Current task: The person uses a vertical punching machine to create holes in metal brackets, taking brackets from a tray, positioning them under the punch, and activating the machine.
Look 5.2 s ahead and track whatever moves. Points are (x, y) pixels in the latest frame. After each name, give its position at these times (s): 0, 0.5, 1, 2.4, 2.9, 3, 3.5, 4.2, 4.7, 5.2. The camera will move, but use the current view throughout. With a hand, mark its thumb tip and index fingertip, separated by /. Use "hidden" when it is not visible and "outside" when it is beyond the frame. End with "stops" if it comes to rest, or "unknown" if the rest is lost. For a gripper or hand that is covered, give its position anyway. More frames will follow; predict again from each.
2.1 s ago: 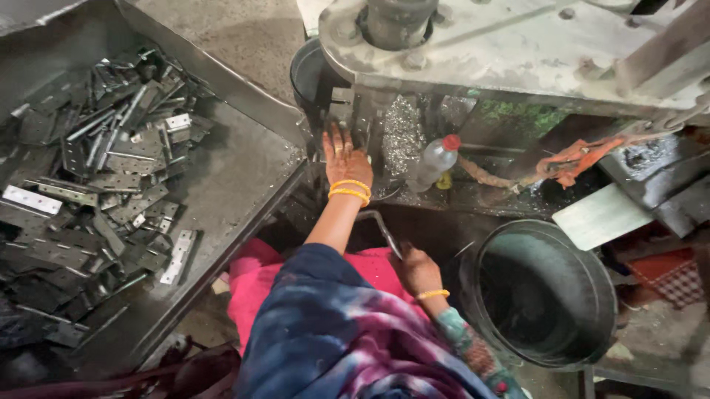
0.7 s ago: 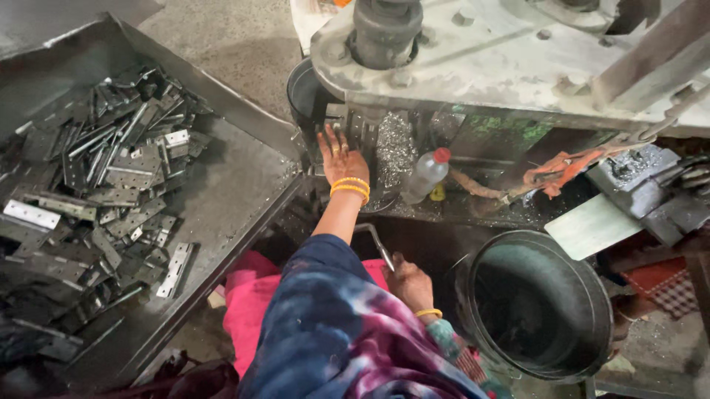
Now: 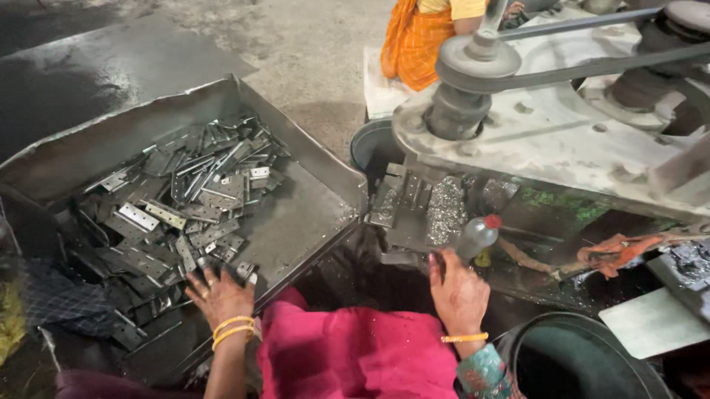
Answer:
bent metal lever handle: (422, 264) (451, 273) (451, 273) (428, 264) stops
shiny steel hinge bracket: (244, 276) (254, 274) (262, 266) (258, 268) (259, 266) (268, 262) stops
left hand: (251, 276)/(219, 268) (258, 277)/(227, 269) (267, 272)/(247, 262) (266, 275)/(249, 263) (260, 272)/(251, 259) (264, 272)/(256, 258) (265, 278)/(259, 261) stops
right hand: (432, 260)/(441, 255) (368, 361)/(340, 330) unknown

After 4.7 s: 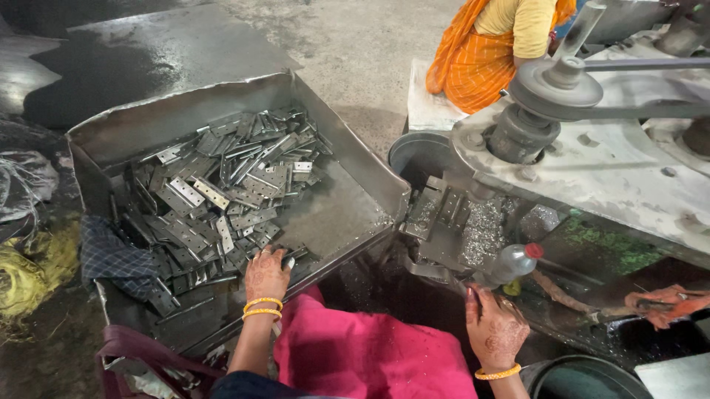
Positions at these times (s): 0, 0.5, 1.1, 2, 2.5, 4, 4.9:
bent metal lever handle: (458, 285) (457, 285) (457, 286) (450, 287) (437, 288) (430, 306) (449, 285)
shiny steel hinge bracket: (291, 257) (291, 256) (291, 256) (436, 232) (432, 219) (435, 205) (429, 250)
left hand: (288, 268)/(283, 250) (287, 268)/(283, 250) (288, 265)/(283, 249) (427, 228)/(431, 214) (432, 235)/(428, 227) (431, 224)/(429, 213) (423, 268)/(429, 247)
right hand: (471, 293)/(474, 287) (470, 292)/(474, 288) (471, 293)/(474, 288) (461, 302)/(470, 296) (453, 307)/(458, 302) (436, 333)/(446, 325) (457, 293)/(468, 284)

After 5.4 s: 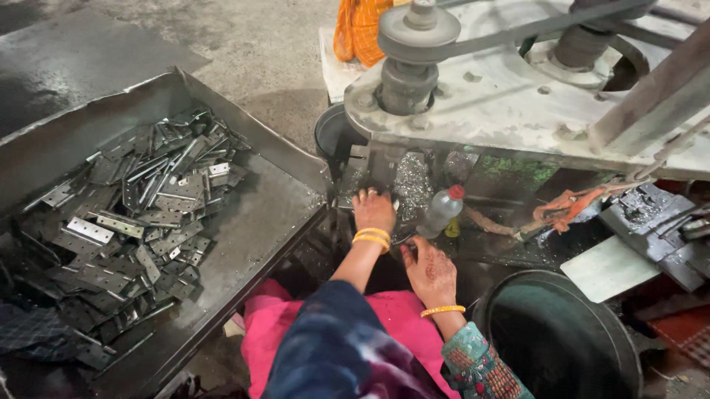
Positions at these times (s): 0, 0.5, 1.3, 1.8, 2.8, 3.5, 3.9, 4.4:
bent metal lever handle: (403, 244) (394, 246) (396, 271) (397, 277) (390, 253) (391, 248) stops
left hand: (386, 200)/(383, 197) (375, 208)/(370, 204) (377, 201)/(371, 195) (374, 196)/(370, 188) (214, 273)/(173, 266) (161, 277)/(145, 266) (171, 281)/(151, 284) (177, 284)/(151, 285)
right hand: (403, 248)/(413, 243) (399, 253)/(414, 244) (398, 293)/(407, 288) (399, 296)/(408, 286) (401, 241)/(409, 235) (399, 237)/(406, 232) (399, 239)/(406, 237) (402, 243)/(410, 241)

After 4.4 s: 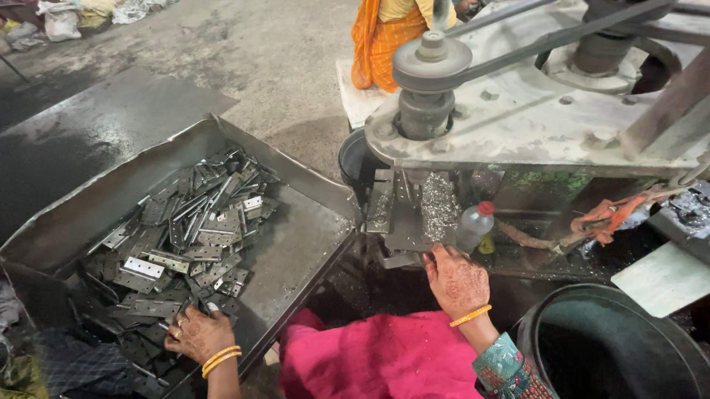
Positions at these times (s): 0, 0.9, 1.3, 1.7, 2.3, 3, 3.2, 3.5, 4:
bent metal lever handle: (420, 260) (421, 260) (418, 259) (416, 260) (415, 262) (419, 269) (421, 273) stops
dark steel hinge bracket: (202, 304) (220, 295) stops
left hand: (215, 311)/(192, 313) (221, 313)/(215, 294) stops
right hand: (426, 257)/(434, 254) (426, 260)/(434, 258) (424, 259)/(433, 259) (423, 261)/(432, 260) (421, 267)/(432, 261) (421, 281)/(433, 274) (421, 285)/(435, 274) (423, 289)/(437, 276) (424, 291)/(437, 275)

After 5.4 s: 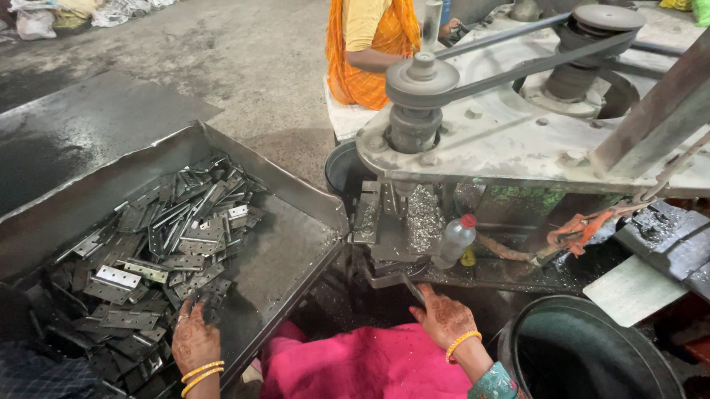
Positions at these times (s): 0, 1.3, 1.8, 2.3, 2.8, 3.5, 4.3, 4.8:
right hand: (413, 309)/(422, 286) (423, 285)/(433, 277) (424, 283)/(427, 276) (424, 284)/(426, 277) (425, 286)/(427, 280) (425, 289)/(428, 281) (427, 291)/(429, 284) (426, 295)/(428, 292)

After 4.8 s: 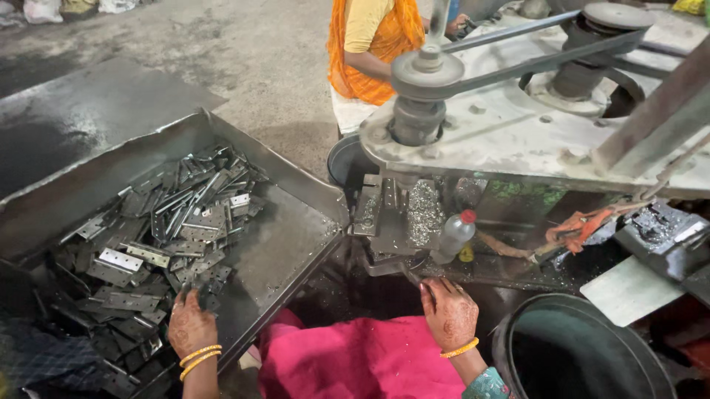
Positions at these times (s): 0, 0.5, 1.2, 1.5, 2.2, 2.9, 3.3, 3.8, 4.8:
dark steel hinge bracket: (206, 295) (214, 288) (210, 286) (205, 285) (392, 223) (395, 215) (392, 210) (390, 202) (389, 199)
left hand: (202, 312)/(194, 291) (208, 307)/(202, 286) (206, 303)/(199, 281) (205, 303)/(196, 282) (391, 239)/(395, 228) (395, 228)/(388, 217) (397, 227)/(389, 217) (394, 222)/(390, 208) (393, 213)/(386, 200)
right hand: (424, 286)/(426, 284) (430, 287)/(432, 285) (427, 287)/(430, 284) (423, 291)/(431, 281) (427, 293)/(436, 281) (419, 298)/(430, 284) (423, 311)/(432, 303) (419, 309)/(429, 296) (418, 301)/(430, 287)

